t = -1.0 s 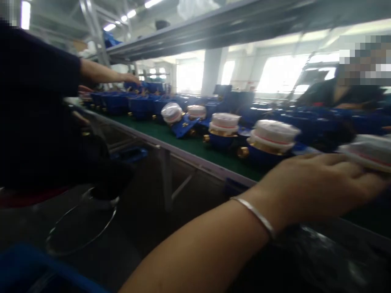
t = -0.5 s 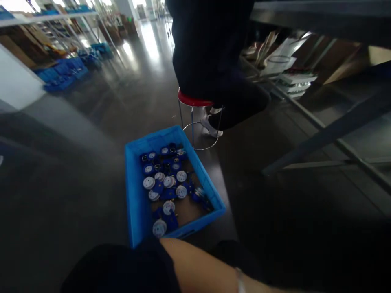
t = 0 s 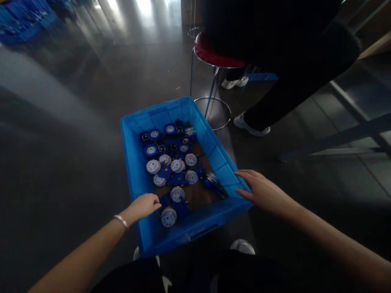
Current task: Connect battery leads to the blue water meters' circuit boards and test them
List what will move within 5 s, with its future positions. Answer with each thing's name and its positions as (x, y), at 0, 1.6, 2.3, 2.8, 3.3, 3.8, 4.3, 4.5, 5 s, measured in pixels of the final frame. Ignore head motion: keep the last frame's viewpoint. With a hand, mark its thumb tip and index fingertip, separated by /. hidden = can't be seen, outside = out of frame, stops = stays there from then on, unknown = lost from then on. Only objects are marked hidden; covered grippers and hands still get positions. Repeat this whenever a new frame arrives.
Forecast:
blue water meter: (169, 217) (192, 205) (187, 207) stops
blue water meter: (212, 181) hidden (207, 192) stops
blue water meter: (191, 177) (191, 177) (193, 175) (199, 180) stops
blue water meter: (178, 166) (178, 166) (178, 166) (178, 166) (178, 166) (183, 170) (187, 172) stops
left hand: (159, 204)/(157, 204) (196, 209)/(191, 197) (182, 195)/(177, 186) unknown

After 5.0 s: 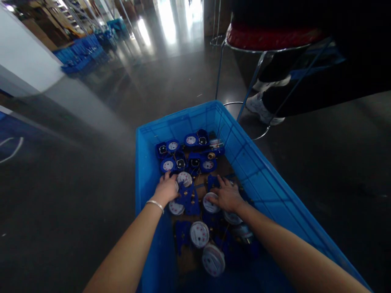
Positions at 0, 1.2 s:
blue water meter: (171, 187) (193, 180)
left hand: (180, 191)/(179, 176) (199, 173)/(197, 173)

